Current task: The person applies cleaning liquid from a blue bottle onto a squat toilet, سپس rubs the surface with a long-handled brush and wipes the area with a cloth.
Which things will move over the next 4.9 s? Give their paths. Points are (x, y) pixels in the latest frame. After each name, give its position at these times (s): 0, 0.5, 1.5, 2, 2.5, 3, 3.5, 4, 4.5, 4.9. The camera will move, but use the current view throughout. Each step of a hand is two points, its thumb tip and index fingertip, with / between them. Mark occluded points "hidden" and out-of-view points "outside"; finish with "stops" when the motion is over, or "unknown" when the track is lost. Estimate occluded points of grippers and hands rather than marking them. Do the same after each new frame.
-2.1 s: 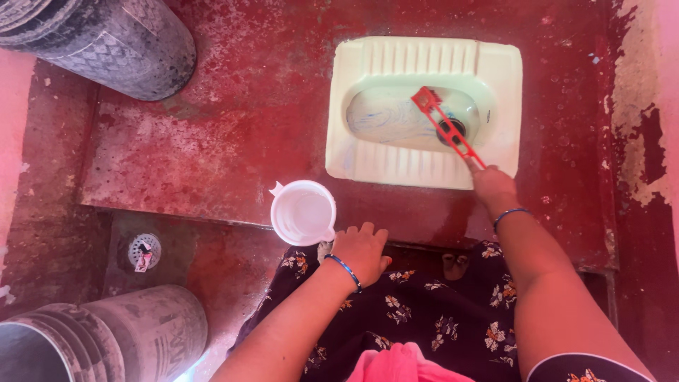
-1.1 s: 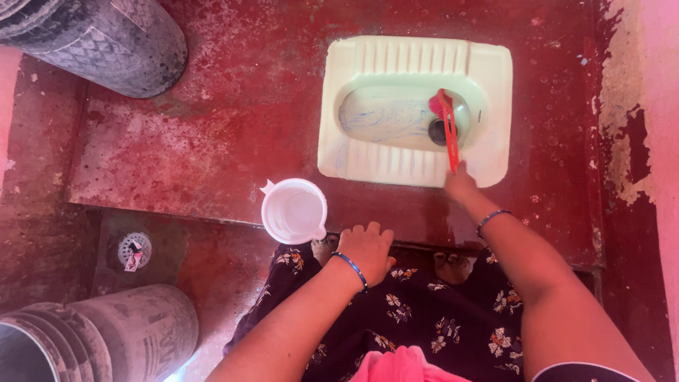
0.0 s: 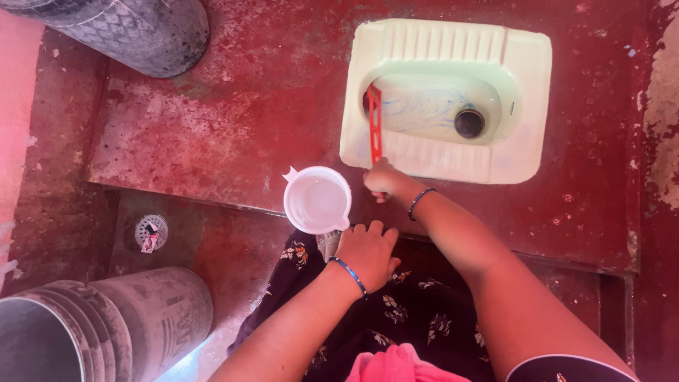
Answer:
red long-handled toilet brush: (375, 127) (460, 125) (394, 118) (427, 143) (437, 145) (495, 142) (467, 138) (457, 127) (415, 118) (384, 127)
left hand: (396, 264)/(388, 241) (403, 269)/(395, 247) (410, 274)/(404, 251) (411, 275)/(404, 250) (410, 278)/(404, 253) (408, 276)/(401, 251) (409, 276)/(403, 251) (407, 277)/(402, 251) stops
right hand: (373, 181)/(381, 171) (475, 172)/(493, 161) (414, 154)/(426, 148) (467, 178)/(471, 158) (477, 179)/(481, 158) (534, 169)/(540, 162) (482, 173)/(494, 180) (467, 163)/(482, 163) (429, 158)/(441, 140) (403, 167)/(416, 147)

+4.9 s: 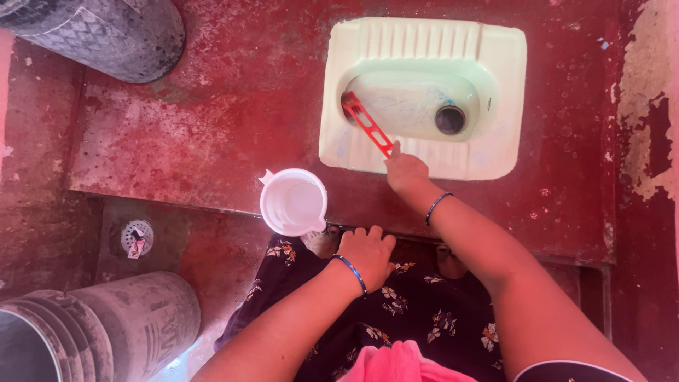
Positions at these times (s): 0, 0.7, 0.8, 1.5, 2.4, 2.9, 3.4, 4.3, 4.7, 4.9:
red long-handled toilet brush: (369, 124) (444, 135) (421, 134) (463, 104) (457, 116) (467, 140) (386, 130) (432, 116) (385, 129) (433, 119)
right hand: (389, 163)/(401, 143) (483, 159)/(488, 147) (456, 160)/(460, 148) (502, 145)/(499, 120) (458, 153)/(471, 159) (497, 163)/(501, 157) (411, 157)/(414, 147) (458, 157)/(467, 135) (412, 168)/(421, 144) (447, 161)/(459, 135)

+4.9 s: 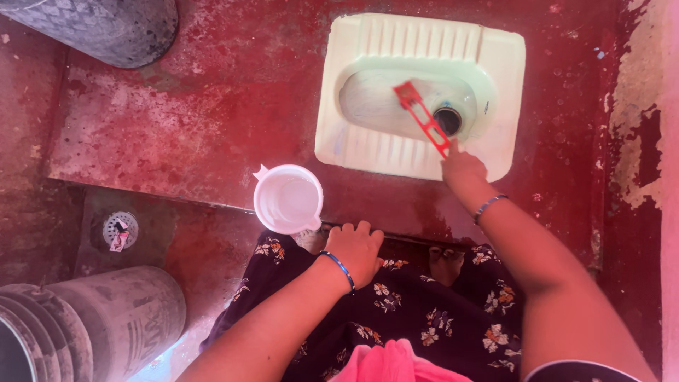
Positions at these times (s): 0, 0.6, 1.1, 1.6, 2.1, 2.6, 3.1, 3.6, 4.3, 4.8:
red long-handled toilet brush: (425, 119) (433, 125) (414, 111) (381, 124) (456, 126) (446, 127) (438, 123) (443, 133) (375, 134) (389, 136)
right hand: (439, 161)/(451, 135) (439, 168)/(454, 142) (435, 162)/(444, 131) (414, 170)/(416, 140) (450, 159)/(451, 167) (438, 135)/(433, 141) (416, 136)/(419, 139) (459, 178)/(466, 151) (406, 185)/(405, 154) (408, 190)/(411, 156)

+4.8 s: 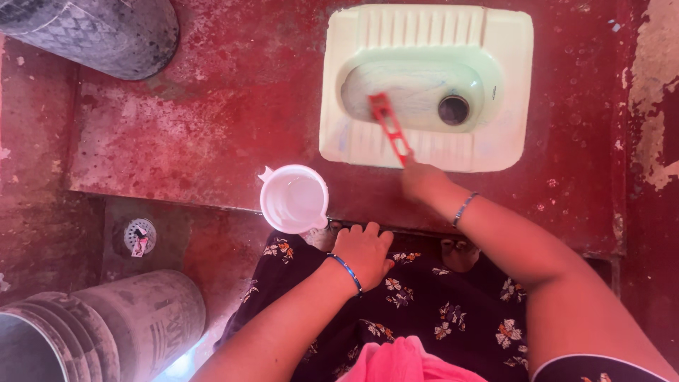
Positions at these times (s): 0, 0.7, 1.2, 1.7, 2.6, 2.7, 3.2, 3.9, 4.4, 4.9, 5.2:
red long-handled toilet brush: (393, 129) (392, 116) (459, 54) (486, 74) (489, 73) (475, 71) (444, 66) (434, 65) (471, 74) (496, 67) (400, 74)
right hand: (414, 184)/(416, 149) (437, 156)/(423, 128) (454, 121)/(469, 88) (481, 139)/(502, 110) (454, 136)/(472, 121) (439, 132)/(453, 117) (469, 127)/(480, 119) (451, 123)/(455, 122) (449, 144)/(467, 136) (474, 136)/(498, 120) (437, 127)/(440, 119)

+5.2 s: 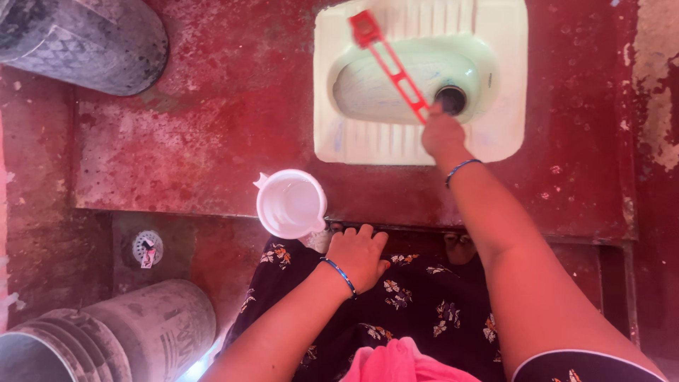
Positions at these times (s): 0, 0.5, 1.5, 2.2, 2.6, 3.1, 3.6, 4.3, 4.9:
red long-handled toilet brush: (394, 69) (433, 59) (387, 94) (383, 102) (436, 93) (400, 76) (374, 50) (346, 141) (347, 116)
right hand: (434, 122)/(437, 113) (432, 117)/(442, 104) (434, 133)/(437, 124) (412, 134)/(420, 110) (453, 120)/(467, 117) (431, 109)/(442, 99) (397, 101)/(404, 75) (385, 189)/(388, 161) (382, 172)/(388, 145)

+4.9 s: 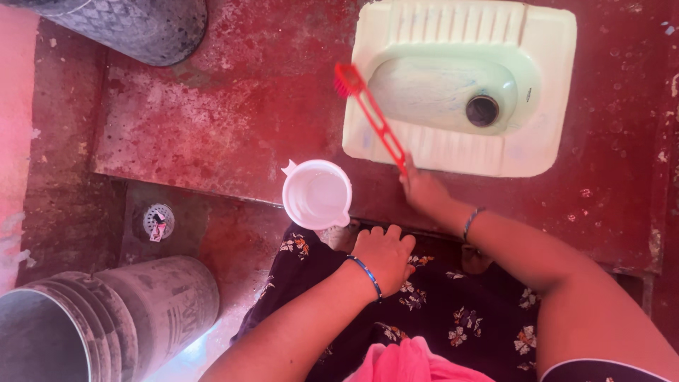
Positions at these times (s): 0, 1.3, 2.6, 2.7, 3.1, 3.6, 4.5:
red long-handled toilet brush: (373, 117) (371, 103) (474, 169) (435, 160) (451, 184) (494, 206) (493, 202)
white plastic mug: (316, 194) (316, 194) (316, 194) (316, 194) (316, 194) (316, 194) (332, 195)
left hand: (410, 271)/(404, 248) (391, 236)/(375, 208) (428, 268)/(422, 234) (429, 274)/(423, 237) (399, 239)/(390, 216) (371, 239)/(366, 218) (304, 208)/(300, 183)
right hand: (402, 177)/(410, 151) (352, 135)/(354, 133) (467, 248)/(487, 221) (434, 247)/(450, 225) (460, 254)/(484, 228) (454, 265)/(491, 245) (457, 261)/(492, 236)

